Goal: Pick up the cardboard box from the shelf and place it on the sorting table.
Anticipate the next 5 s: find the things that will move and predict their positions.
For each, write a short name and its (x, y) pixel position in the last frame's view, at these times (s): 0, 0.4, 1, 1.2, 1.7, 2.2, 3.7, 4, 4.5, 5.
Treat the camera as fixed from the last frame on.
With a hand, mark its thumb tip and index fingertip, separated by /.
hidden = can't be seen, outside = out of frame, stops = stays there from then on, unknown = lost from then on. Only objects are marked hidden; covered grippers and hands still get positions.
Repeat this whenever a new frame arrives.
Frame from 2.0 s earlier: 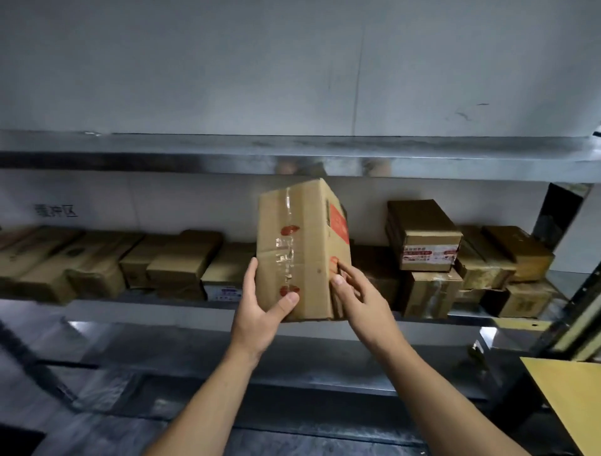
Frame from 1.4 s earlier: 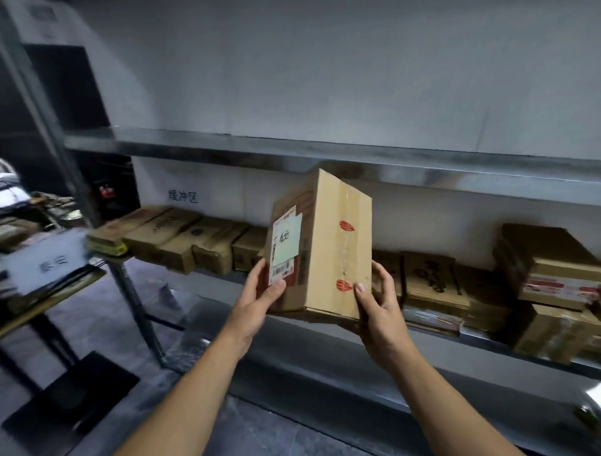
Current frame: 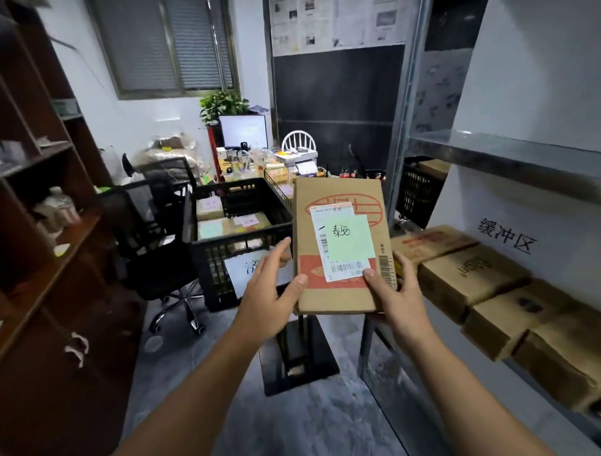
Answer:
red-printed cardboard box with green note: (341, 244) (337, 190) (333, 160) (331, 167) (321, 176) (319, 177) (317, 182) (313, 181) (313, 181) hidden
left hand: (302, 272)/(288, 238) (299, 216)/(287, 195) (294, 182)/(289, 173) (293, 186)/(290, 179) (293, 185)/(290, 178) (285, 191)/(292, 180) (294, 187)/(289, 180) (298, 181)/(296, 172) (326, 189)/(332, 178) (424, 245)/(445, 234)
right hand: (362, 270)/(386, 249) (352, 204)/(366, 188) (345, 161)/(354, 155) (339, 166)/(347, 160) (327, 177)/(334, 171) (329, 171)/(332, 164) (331, 173)/(336, 172) (325, 172)/(329, 166) (353, 198)/(366, 192) (472, 290)/(506, 287)

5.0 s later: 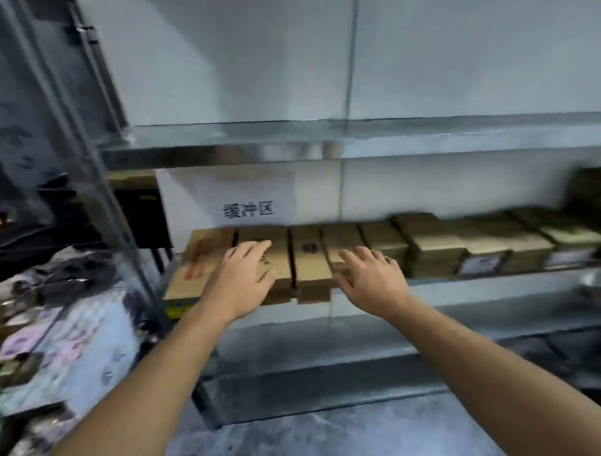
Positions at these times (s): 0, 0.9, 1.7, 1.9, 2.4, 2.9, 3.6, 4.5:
cardboard box with red-white tape and pink note: hidden outside outside outside outside outside outside (499, 253)
left hand: (274, 271)/(267, 244) outside outside outside outside outside outside (549, 277)/(554, 254)
right hand: (335, 274)/(341, 252) outside outside outside outside outside outside (572, 250)/(533, 227)

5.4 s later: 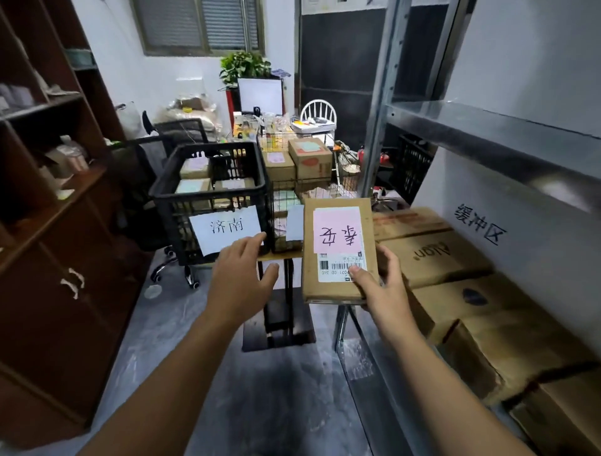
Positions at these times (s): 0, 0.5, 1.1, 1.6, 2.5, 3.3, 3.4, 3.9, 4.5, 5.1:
cardboard box with red-white tape and pink note: (339, 249) (301, 159) (292, 156) (285, 189) (283, 190) (283, 184) stops
left hand: (274, 263)/(262, 234) (250, 183)/(246, 165) (262, 160)/(257, 147) (265, 158)/(258, 151) (266, 156)/(260, 149) (297, 164)/(305, 152) (309, 173)/(320, 161) (380, 262)/(409, 250) unknown
right hand: (348, 267)/(370, 242) (302, 163)/(319, 151) (297, 151)/(304, 146) (287, 181)/(293, 178) (283, 179)/(291, 176) (323, 182)/(339, 180) (331, 194)/(349, 194) (398, 314)/(438, 326) unknown

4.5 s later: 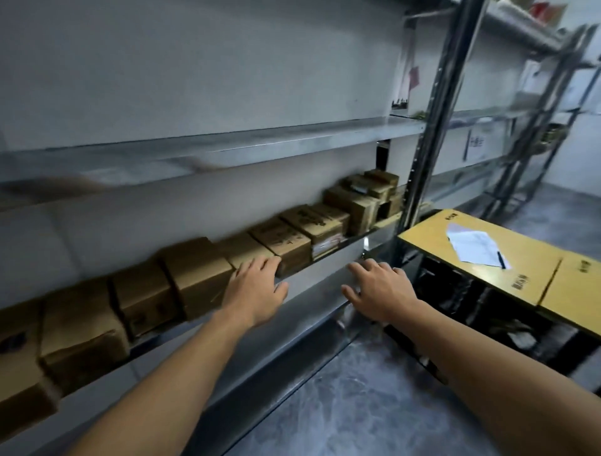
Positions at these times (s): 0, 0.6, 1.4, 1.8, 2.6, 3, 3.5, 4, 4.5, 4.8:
narrow cardboard box with blue note: (368, 186) (368, 186) (368, 186) (368, 186) (380, 171) (370, 174) (323, 194) (254, 235) (96, 317) outside
left hand: (287, 278)/(279, 253) (338, 223)/(333, 210) (373, 192)/(368, 182) (380, 194)/(372, 187) (381, 177)/(374, 164) (373, 184)/(367, 169) (339, 207)/(325, 192) (283, 247)/(256, 242) (46, 388)/outside outside
right hand: (339, 285)/(348, 265) (374, 231)/(383, 223) (388, 191)/(393, 186) (385, 185)/(384, 184) (396, 174)/(393, 169) (385, 181)/(383, 173) (339, 205)/(333, 197) (281, 245)/(252, 238) (145, 304)/(100, 313) (13, 381)/outside

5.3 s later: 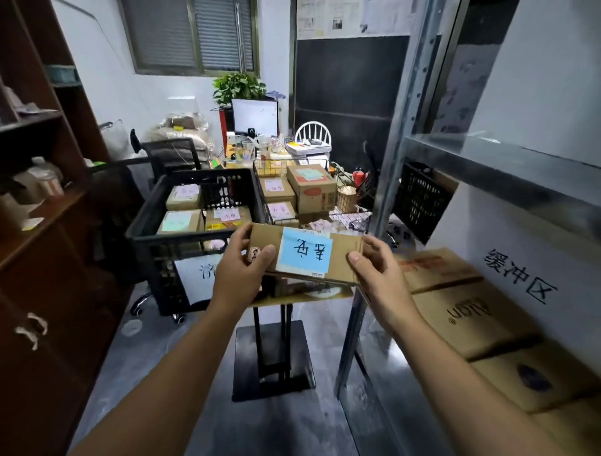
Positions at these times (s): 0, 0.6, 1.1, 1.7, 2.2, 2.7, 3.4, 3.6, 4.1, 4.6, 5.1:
narrow cardboard box with blue note: (305, 253) (295, 175) (314, 176) (315, 192) (316, 207) (306, 197) (306, 197) (306, 197) (306, 197) hidden hidden
left hand: (269, 245)/(251, 220) (272, 184)/(264, 168) (300, 184)/(298, 181) (296, 194)/(295, 182) (288, 197)/(288, 187) (274, 184)/(274, 174) (223, 181)/(225, 170) (233, 183)/(236, 170) (329, 223)/(341, 207) outside unknown
right hand: (346, 254)/(356, 236) (320, 176)/(332, 164) (333, 170)/(337, 170) (331, 198)/(332, 194) (327, 208)/(329, 203) (303, 187)/(308, 184) (255, 188)/(261, 183) (265, 191)/(274, 185) (364, 250)/(382, 249) unknown

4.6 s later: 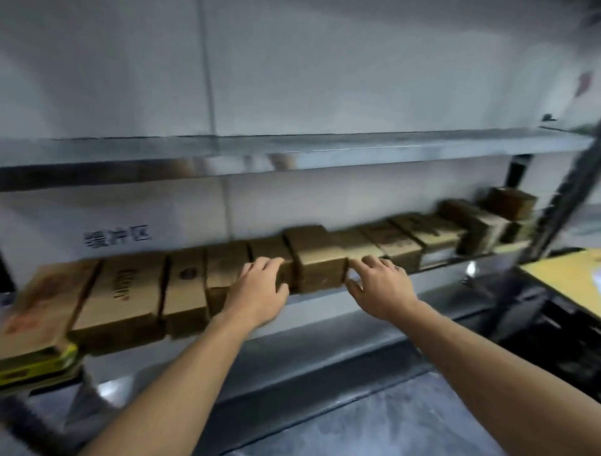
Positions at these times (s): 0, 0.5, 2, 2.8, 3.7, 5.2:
small orange box with yellow note: (511, 203) (511, 203) (523, 195) (550, 192) (566, 227) (293, 453)
left hand: (286, 279)/(282, 254) (425, 261)/(422, 240) (520, 203)/(513, 190) (537, 199)/(529, 186) (557, 244)/(542, 227) outside
right hand: (346, 281)/(350, 265) (487, 278)/(494, 267) (533, 193)/(530, 193) (564, 199)/(563, 193) (588, 231)/(572, 222) (309, 427)/(268, 377)

